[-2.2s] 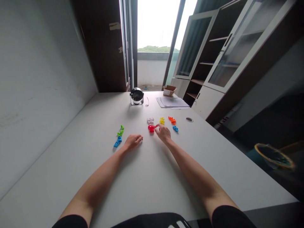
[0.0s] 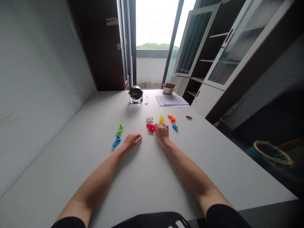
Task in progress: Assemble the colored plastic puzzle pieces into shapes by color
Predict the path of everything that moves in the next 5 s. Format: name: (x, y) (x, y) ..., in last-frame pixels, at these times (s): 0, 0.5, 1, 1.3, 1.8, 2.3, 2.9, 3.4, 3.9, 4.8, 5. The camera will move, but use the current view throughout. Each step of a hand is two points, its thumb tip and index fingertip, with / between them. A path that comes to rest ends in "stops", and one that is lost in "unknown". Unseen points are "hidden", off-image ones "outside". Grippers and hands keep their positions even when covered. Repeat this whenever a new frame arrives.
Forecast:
green plastic puzzle piece: (121, 127) (121, 127) (120, 127) (120, 127) (120, 127) (136, 130) (146, 139) stops
left hand: (141, 138)/(142, 140) (139, 137)/(140, 139) (126, 129)/(126, 130) (127, 132)/(126, 132) (124, 129)/(119, 124) (138, 132)/(139, 127) (145, 141)/(144, 139) (145, 139)/(144, 136) (145, 137)/(145, 136) (145, 139)/(146, 134) (145, 139)/(146, 135)
right hand: (157, 129)/(154, 127) (159, 126)/(156, 126) (147, 139)/(143, 139) (150, 142)/(146, 142) (149, 142)/(145, 142) (149, 140)/(146, 139) (146, 141)/(145, 137) (147, 138)/(147, 137) (148, 138)/(149, 142) (148, 138)/(148, 138) (148, 138)/(149, 141)

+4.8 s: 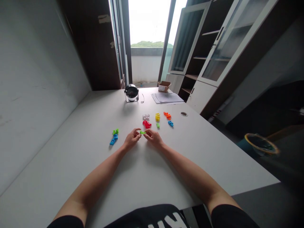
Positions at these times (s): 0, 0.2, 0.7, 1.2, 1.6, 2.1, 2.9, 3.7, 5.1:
green plastic puzzle piece: (142, 132) (142, 134) (143, 133) (143, 141) (143, 141) (154, 154) (149, 146) (149, 142) (142, 135)
left hand: (141, 136)/(142, 131) (141, 136)/(142, 132) (141, 134)/(141, 135) (141, 136)/(143, 135) (143, 141)/(144, 140) (153, 156)/(153, 150) (149, 149)/(152, 144) (148, 145)/(147, 142) (139, 133)/(141, 139)
right hand: (144, 135)/(144, 135) (145, 134)/(146, 137) (145, 136)/(143, 131) (146, 135)/(144, 136) (151, 130)/(149, 132) (153, 128)/(152, 131) (158, 126)/(155, 128) (154, 127)/(152, 130) (144, 136)/(143, 131)

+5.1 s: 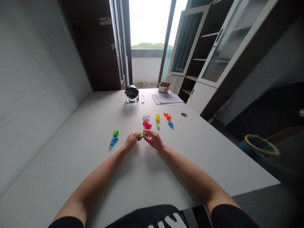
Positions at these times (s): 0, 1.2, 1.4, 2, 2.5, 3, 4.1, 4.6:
green plastic puzzle piece: (142, 135) (143, 135) (144, 134) (143, 134) (152, 125) (163, 124) (160, 126) (160, 126)
left hand: (140, 133)/(141, 139) (141, 135)/(142, 138) (143, 136)/(143, 137) (140, 133)/(141, 138) (140, 134)/(142, 132) (140, 136)/(143, 135) (135, 133)/(137, 134) (121, 129)/(121, 128)
right hand: (144, 136)/(143, 132) (145, 136)/(145, 136) (145, 135)/(146, 136) (144, 136)/(143, 131) (153, 127)/(154, 125) (162, 126)/(163, 123) (162, 126)/(161, 123) (161, 126)/(159, 125)

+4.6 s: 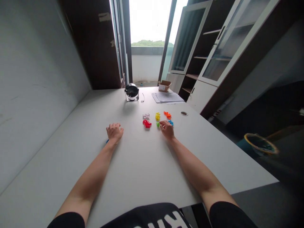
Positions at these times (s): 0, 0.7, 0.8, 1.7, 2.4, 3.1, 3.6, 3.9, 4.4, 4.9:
left hand: (121, 128)/(121, 127) (130, 131)/(129, 131) (132, 132)/(132, 133) (129, 132)/(129, 133) (133, 136)/(135, 132) (130, 133)/(129, 132) (131, 133)/(131, 132) (131, 133)/(134, 130) (132, 136)/(137, 133) (134, 136)/(137, 134)
right hand: (161, 124)/(159, 124) (156, 127)/(154, 127) (157, 127)/(154, 127) (157, 127)/(154, 127) (156, 128)/(154, 128) (156, 128)/(154, 128) (156, 128)/(154, 128) (155, 128)/(153, 129) (149, 133)/(147, 133) (146, 137)/(144, 138)

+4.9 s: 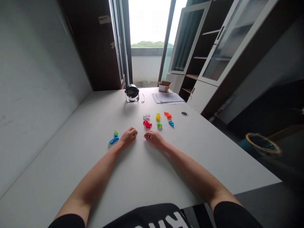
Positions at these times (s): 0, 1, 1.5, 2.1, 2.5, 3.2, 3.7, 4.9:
green plastic puzzle piece: (134, 134) (142, 137) (144, 135) stops
left hand: (135, 136)/(138, 135) (141, 135)/(141, 135) (143, 137)/(143, 135) (143, 137)/(144, 136) (142, 137)/(144, 132) (143, 137)/(144, 134) (142, 137)/(144, 138) (142, 138)/(143, 138)

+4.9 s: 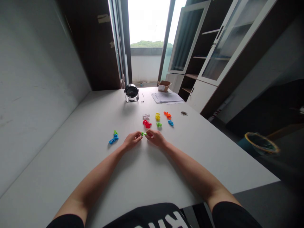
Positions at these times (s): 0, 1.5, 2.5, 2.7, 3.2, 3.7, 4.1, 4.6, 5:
green plastic puzzle piece: (144, 134) (144, 136) (143, 136) (143, 135) (143, 135) (149, 129) (158, 125) stops
right hand: (147, 136)/(147, 136) (147, 135)/(150, 139) (145, 136)/(147, 138) (145, 137)/(145, 135) (146, 137)/(145, 135) (152, 131)/(151, 130) (161, 126)/(160, 124) (161, 128)/(160, 127) (163, 128)/(161, 126)

